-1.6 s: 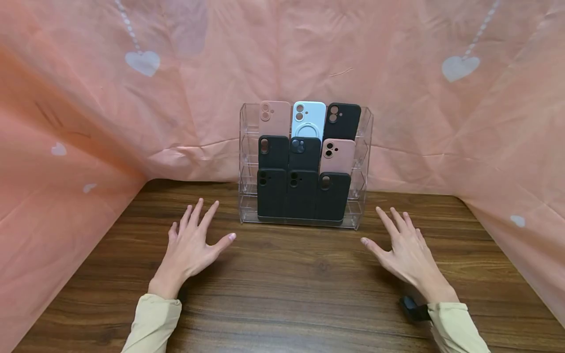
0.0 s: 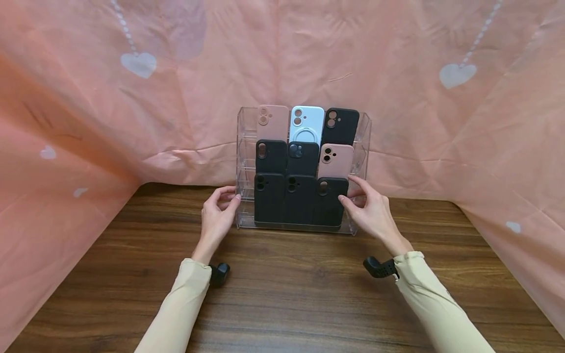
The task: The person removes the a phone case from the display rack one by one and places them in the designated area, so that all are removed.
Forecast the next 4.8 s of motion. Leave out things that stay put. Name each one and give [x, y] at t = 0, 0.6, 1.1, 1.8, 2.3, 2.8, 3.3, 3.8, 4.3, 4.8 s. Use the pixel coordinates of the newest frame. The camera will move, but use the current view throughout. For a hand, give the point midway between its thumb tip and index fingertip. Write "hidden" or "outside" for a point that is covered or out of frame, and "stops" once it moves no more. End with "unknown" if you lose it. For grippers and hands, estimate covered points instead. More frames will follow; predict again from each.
black phone case: [331, 201] [331, 203] [331, 204] [332, 195] [335, 192] [319, 208] [303, 229] [291, 244] [280, 250] [275, 252]
right hand: [349, 187] [351, 188] [350, 192] [354, 182] [358, 180] [344, 194] [327, 210] [313, 220] [301, 226] [295, 226]

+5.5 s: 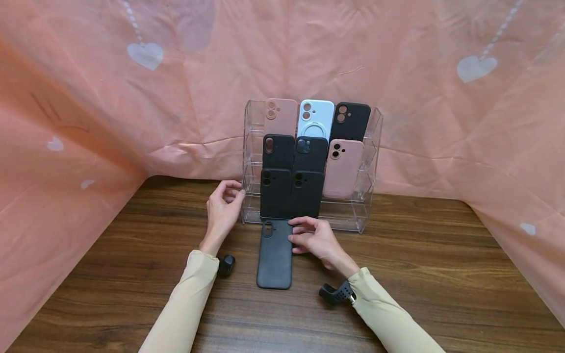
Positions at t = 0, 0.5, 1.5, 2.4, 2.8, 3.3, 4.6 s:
right hand: [294, 231] [289, 235] [290, 235] [309, 217] [317, 206] [326, 191] [327, 187]

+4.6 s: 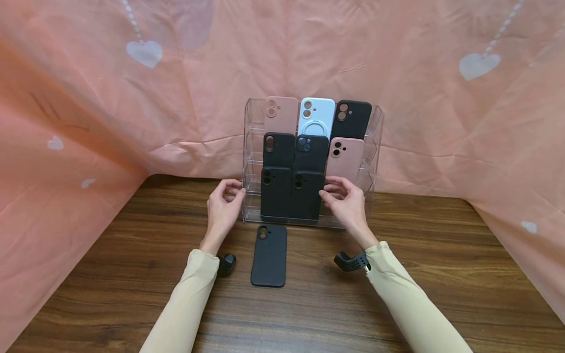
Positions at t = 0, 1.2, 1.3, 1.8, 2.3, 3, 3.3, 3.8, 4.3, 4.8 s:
black phone case: [306, 195] [311, 191] [311, 192] [312, 205] [311, 218] [310, 233] [310, 236] [308, 243] [306, 249] [304, 254]
right hand: [327, 185] [333, 177] [334, 178] [336, 188] [334, 200] [330, 213] [330, 216] [328, 221] [323, 229] [320, 235]

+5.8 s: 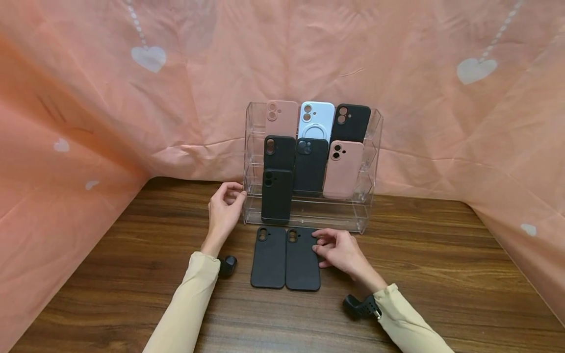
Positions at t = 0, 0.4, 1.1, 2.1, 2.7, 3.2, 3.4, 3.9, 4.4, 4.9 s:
right hand: [318, 242] [322, 237] [325, 216] [313, 188] [303, 185] [298, 183] [297, 183] [294, 186] stops

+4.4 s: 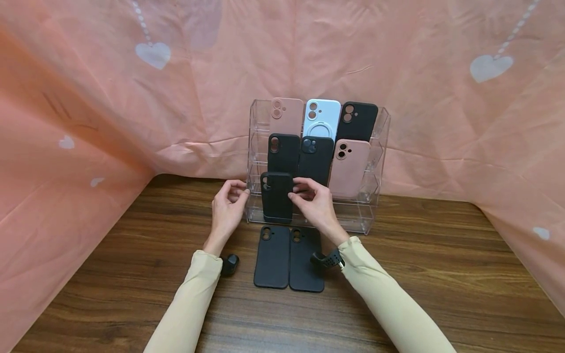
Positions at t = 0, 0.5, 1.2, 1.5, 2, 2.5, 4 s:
black phone case: [277, 197] [280, 195] [291, 192] [293, 193] [301, 202] [311, 210] [343, 242]
right hand: [295, 188] [298, 186] [309, 182] [313, 183] [323, 191] [334, 198] [365, 224]

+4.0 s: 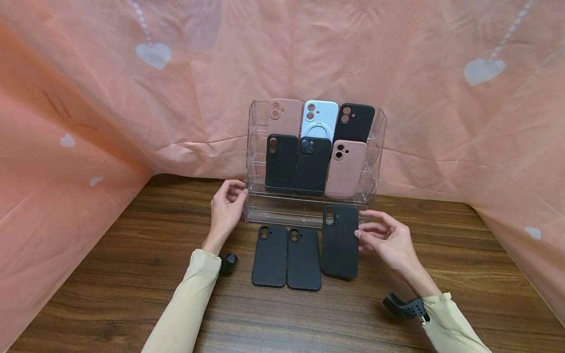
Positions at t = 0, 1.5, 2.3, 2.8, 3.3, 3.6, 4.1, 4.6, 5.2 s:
black phone case: [340, 241] [337, 261] stops
right hand: [361, 223] [354, 244] [355, 249] [360, 241] [367, 229] [371, 220] [374, 191] [375, 170] [373, 153]

